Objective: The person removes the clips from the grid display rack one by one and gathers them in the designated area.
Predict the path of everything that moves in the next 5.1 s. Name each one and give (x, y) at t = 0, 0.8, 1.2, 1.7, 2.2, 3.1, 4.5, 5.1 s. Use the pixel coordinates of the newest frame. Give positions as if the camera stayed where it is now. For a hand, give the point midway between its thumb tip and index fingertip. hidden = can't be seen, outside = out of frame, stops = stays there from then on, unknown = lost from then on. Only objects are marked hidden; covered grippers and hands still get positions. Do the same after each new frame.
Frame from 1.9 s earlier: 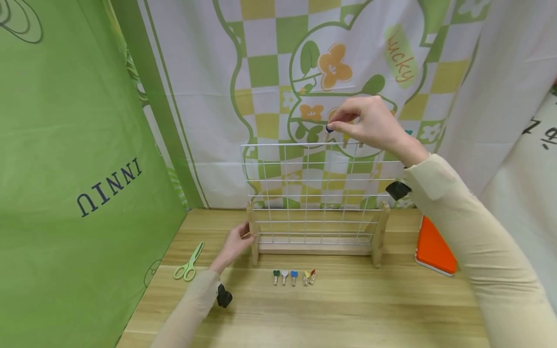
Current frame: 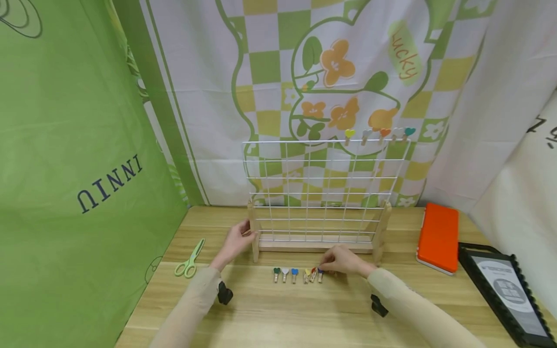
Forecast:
yellow heart clip: (348, 136) (348, 136) (348, 136) (348, 137) (349, 131) (331, 239) (333, 275) (333, 275)
right hand: (322, 267) (334, 198) (355, 126) (352, 134) (354, 128) (334, 234) (334, 256) (369, 136)

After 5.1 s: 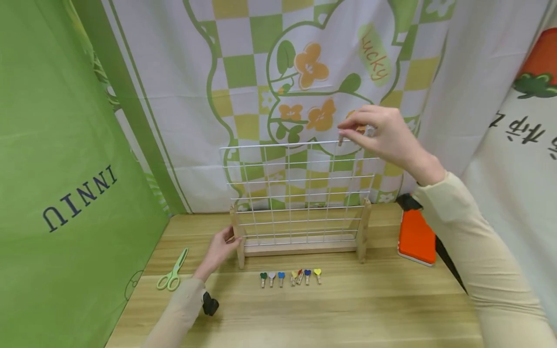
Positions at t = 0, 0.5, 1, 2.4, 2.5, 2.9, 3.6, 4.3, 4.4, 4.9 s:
pale gray heart clip: (341, 138) (341, 138) (342, 130) (328, 274) stops
right hand: (343, 136) (346, 135) (348, 126) (329, 266) (329, 267) (328, 266) (332, 247) (364, 131) (365, 127) (362, 133)

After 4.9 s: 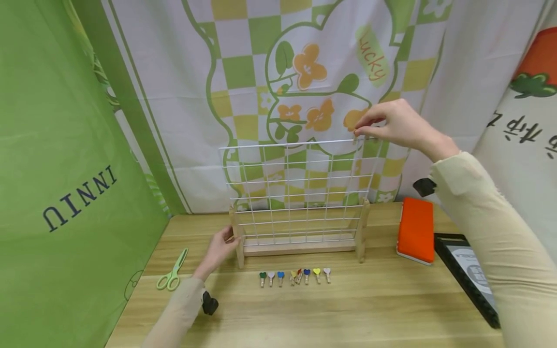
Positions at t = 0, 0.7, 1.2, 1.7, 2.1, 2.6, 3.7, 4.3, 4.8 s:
orange heart clip: (356, 135) (354, 135) (344, 203) (336, 261) (337, 273) stops
right hand: (360, 133) (360, 132) (347, 201) (337, 255) (338, 266) (336, 268) (357, 180) (373, 127) (371, 132)

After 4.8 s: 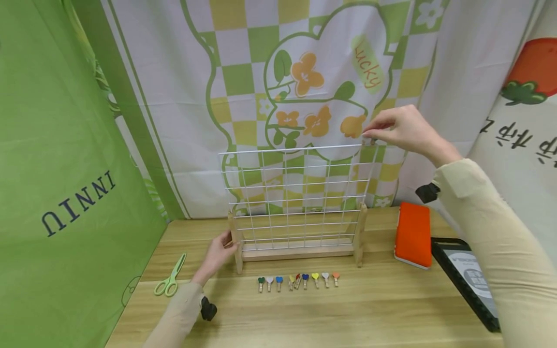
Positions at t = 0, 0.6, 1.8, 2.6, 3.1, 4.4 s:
white heart clip: (364, 138) (362, 135) (343, 259) (343, 281) stops
right hand: (367, 137) (368, 132) (345, 253) (344, 274) (345, 269) (377, 135)

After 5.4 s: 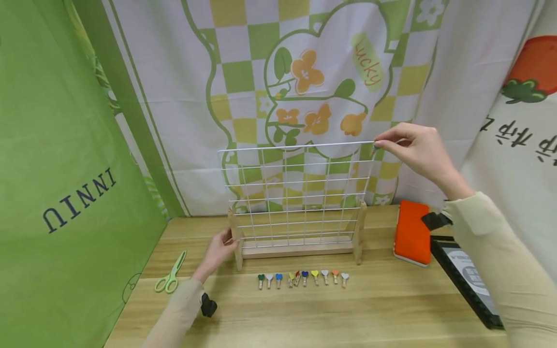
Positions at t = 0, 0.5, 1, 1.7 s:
teal heart clip: (376, 148) (363, 213) (355, 270) (354, 282)
right hand: (378, 144) (364, 208) (355, 261) (353, 273)

